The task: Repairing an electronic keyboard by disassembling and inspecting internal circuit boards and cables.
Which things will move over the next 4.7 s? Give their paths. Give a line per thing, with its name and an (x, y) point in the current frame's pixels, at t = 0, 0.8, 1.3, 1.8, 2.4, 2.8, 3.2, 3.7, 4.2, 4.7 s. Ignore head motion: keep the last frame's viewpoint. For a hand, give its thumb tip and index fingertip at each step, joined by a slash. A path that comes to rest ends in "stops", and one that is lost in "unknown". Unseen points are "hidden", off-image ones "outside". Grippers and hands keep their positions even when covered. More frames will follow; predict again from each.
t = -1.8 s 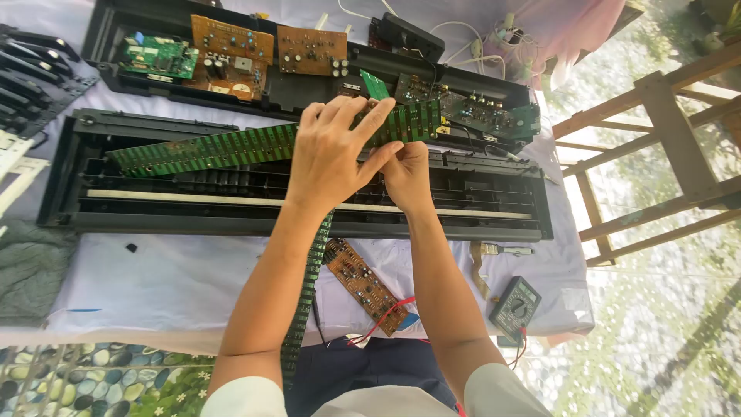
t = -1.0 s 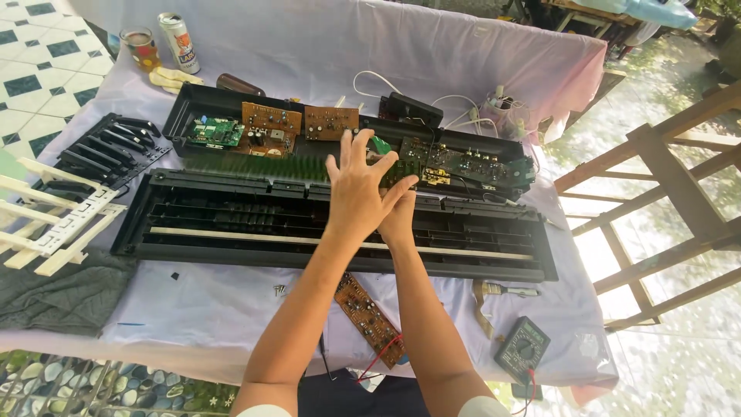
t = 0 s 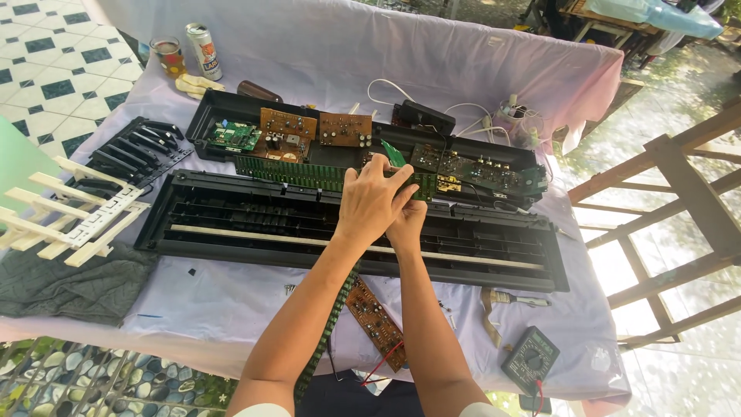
long green key-contact circuit strip: (333, 178) (320, 171) (312, 173) (307, 169) (309, 162) (296, 169) (292, 172) (284, 176) (264, 174) (251, 172)
long green key-contact circuit strip: (329, 324) hidden hidden hidden (350, 329) stops
square green main board with ribbon cable: (394, 155) (397, 160) (401, 167) (397, 161) (406, 177) (381, 151) (372, 153) (385, 164) (365, 176) hidden
left hand: (413, 186)/(408, 171) (405, 178)/(398, 171) (390, 168)/(390, 175) (385, 162)/(385, 172) (357, 165)/(354, 149) (368, 177)/(344, 147) (371, 186)/(342, 160) (350, 187)/(336, 164) (302, 177)/(307, 153) (280, 170)/(288, 152)
right hand: (387, 202)/(378, 208) (430, 207)/(423, 210) (447, 203)/(441, 205) (392, 161)/(386, 162) (377, 165)/(373, 164) (371, 179)/(372, 185) (355, 169)/(352, 189) (350, 175)/(342, 169) (315, 169)/(311, 147) (293, 165)/(286, 146)

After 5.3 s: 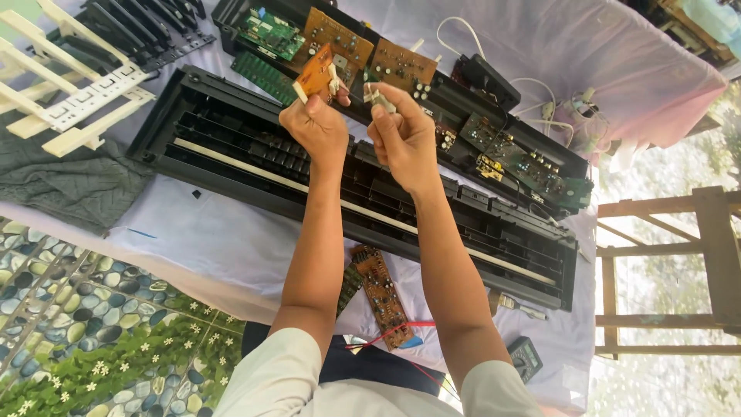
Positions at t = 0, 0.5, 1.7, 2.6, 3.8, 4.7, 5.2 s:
long green key-contact circuit strip: (285, 89) (277, 87) (329, 106) (336, 107) (337, 108) (331, 134) (298, 125)
square green main board with ribbon cable: hidden (364, 110) (352, 94) (352, 94) (352, 94) (379, 105) (379, 88)
thin metal tweezers: (370, 95) (375, 108) (420, 99) (405, 88) (446, 202) hidden hidden
left hand: (309, 90)/(350, 100) (291, 108)/(337, 94) (404, 150)/(379, 98) (408, 138)/(386, 110) (415, 148)/(389, 119) (373, 155)/(374, 125) (328, 187)/(334, 112)
right hand: (380, 109)/(372, 84) (365, 122)/(374, 92) (399, 110)/(402, 110) (399, 110)/(407, 120) (422, 208)/(426, 199) (385, 144)/(379, 124) (394, 93)/(393, 90)

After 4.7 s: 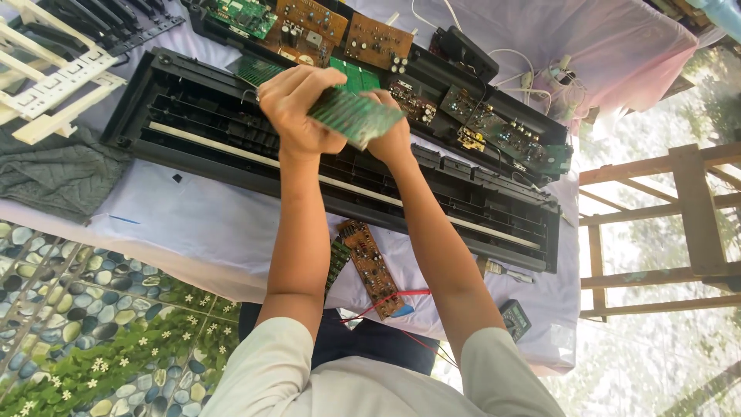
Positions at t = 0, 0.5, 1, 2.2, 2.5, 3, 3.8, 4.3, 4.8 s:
long green key-contact circuit strip: (303, 97) (269, 90) (307, 95) (347, 119) stops
long green key-contact circuit strip: (335, 266) (335, 266) (335, 266) (335, 266) (335, 266) (334, 261) (255, 256) stops
square green main board with ribbon cable: (357, 76) (356, 60) (449, 79) (437, 110) (422, 94) (419, 83) (402, 163) (434, 220) (427, 240)
thin metal tweezers: hidden hidden (494, 66) (499, 111) hidden hidden hidden (476, 228) (466, 242)
left hand: (343, 110)/(345, 84) (300, 144)/(303, 72) (354, 123)/(348, 95) (434, 107)/(440, 109) (419, 94)/(425, 98) (407, 69)/(381, 92) (394, 150)/(376, 183) (425, 225)/(439, 201) (424, 243)/(441, 218)
right hand: (367, 119)/(359, 97) (372, 65)/(371, 63) (467, 62)/(466, 74) (461, 108)/(490, 97) (437, 116)/(444, 125) (334, 270)/(332, 243) (404, 229)/(412, 220) (429, 218)/(462, 198) (425, 226)/(446, 218)

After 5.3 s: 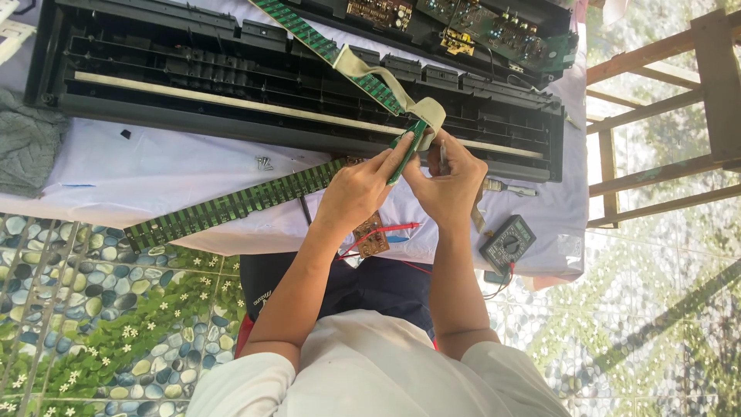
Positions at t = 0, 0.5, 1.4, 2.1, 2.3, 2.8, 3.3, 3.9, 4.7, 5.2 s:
square green main board with ribbon cable: (406, 152) (399, 155) (402, 152) (395, 158) (396, 160) (395, 167) (383, 166) (389, 184) (354, 158) (334, 170)
thin metal tweezers: (442, 156) (448, 149) (438, 144) (446, 141) (450, 142) (448, 147) (445, 140) (453, 121) (390, 159) (387, 169)
left hand: (393, 172)/(410, 141) (398, 168)/(407, 135) (391, 173)/(401, 140) (393, 171)/(404, 138) (392, 172)/(405, 141) (393, 177)/(403, 147) (383, 173)/(397, 153) (378, 161)/(382, 177) (359, 166)/(346, 152) (374, 195)/(377, 174)
right hand: (413, 149)/(419, 134) (408, 147)/(418, 134) (401, 149)/(413, 139) (400, 157)/(415, 141) (400, 158)/(418, 142) (397, 162)/(418, 149) (400, 139)/(413, 139) (419, 127)/(421, 131) (367, 173)/(368, 148) (359, 187)/(358, 163)

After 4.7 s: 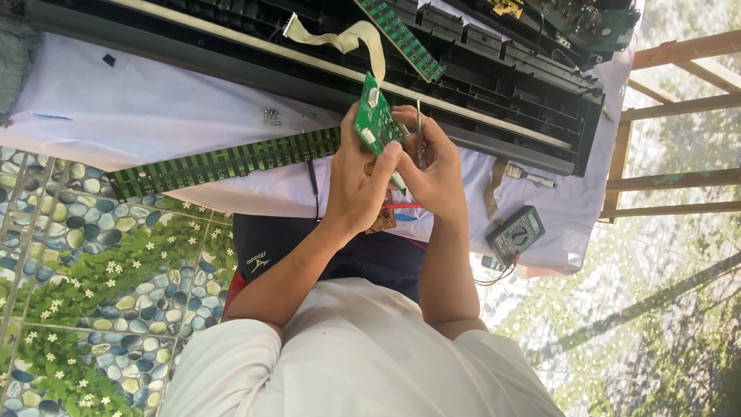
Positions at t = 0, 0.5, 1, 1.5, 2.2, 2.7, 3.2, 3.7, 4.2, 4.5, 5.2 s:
square green main board with ribbon cable: (380, 127) (353, 136) (364, 129) (378, 135) (374, 132) (377, 133) (380, 136) (374, 138) (371, 138) (364, 139) (429, 152)
thin metal tweezers: (419, 133) (415, 145) (430, 134) (413, 154) (402, 144) (401, 142) (400, 147) (395, 149) (396, 153) (391, 155) (395, 196)
left hand: (389, 140)/(372, 120) (395, 172)/(398, 146) (389, 177)/(339, 98) (397, 179)/(370, 111) (393, 177)/(376, 124) (395, 171)/(371, 113) (407, 161)/(365, 96) (405, 164)/(359, 98) (407, 182)/(356, 94) (412, 193)/(362, 117) (393, 170)/(402, 140)
right hand: (390, 146)/(395, 117) (380, 161)/(383, 134) (428, 150)/(410, 123) (413, 157)/(406, 130) (405, 150)/(395, 126) (395, 143)/(385, 116) (397, 147)/(382, 117) (394, 152)/(380, 124) (386, 155)/(383, 125) (362, 183)/(376, 134) (375, 198)/(385, 176)

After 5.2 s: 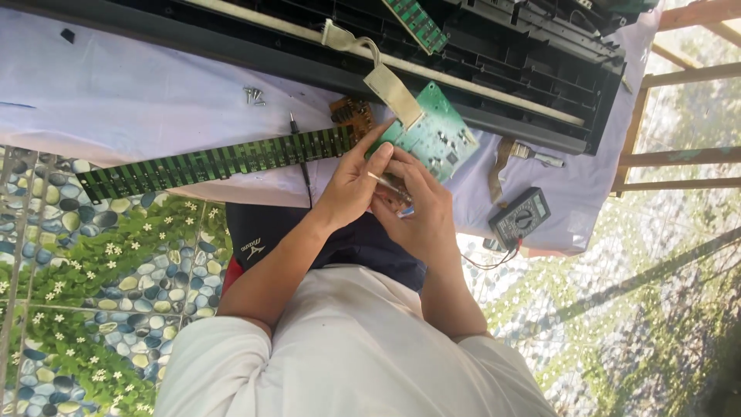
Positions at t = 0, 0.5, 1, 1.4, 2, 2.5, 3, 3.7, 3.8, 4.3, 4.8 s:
square green main board with ribbon cable: (427, 137) (391, 177) (373, 202) (382, 199) (378, 197) (377, 196) (375, 194) (383, 174) stops
thin metal tweezers: (390, 186) (463, 157) (446, 174) (416, 176) (422, 172) (425, 173) (420, 174) (433, 155) (428, 151) stops
left hand: (388, 158)/(398, 122) (355, 135)/(370, 144) (348, 136)/(364, 163) (363, 142)/(370, 166) (362, 140)/(368, 163) (361, 136)/(365, 162) (357, 133)/(363, 159) (355, 129)/(373, 132) (355, 128)/(373, 134) stops
right hand: (369, 188)/(379, 166) (470, 168)/(467, 162) (452, 177)/(450, 170) (441, 177)/(431, 180) (442, 175)/(431, 175) (445, 174)/(437, 178) (436, 176)/(430, 178) (400, 156)/(416, 154) (394, 153)/(409, 147) (393, 144)/(405, 140) (393, 143)/(403, 141)

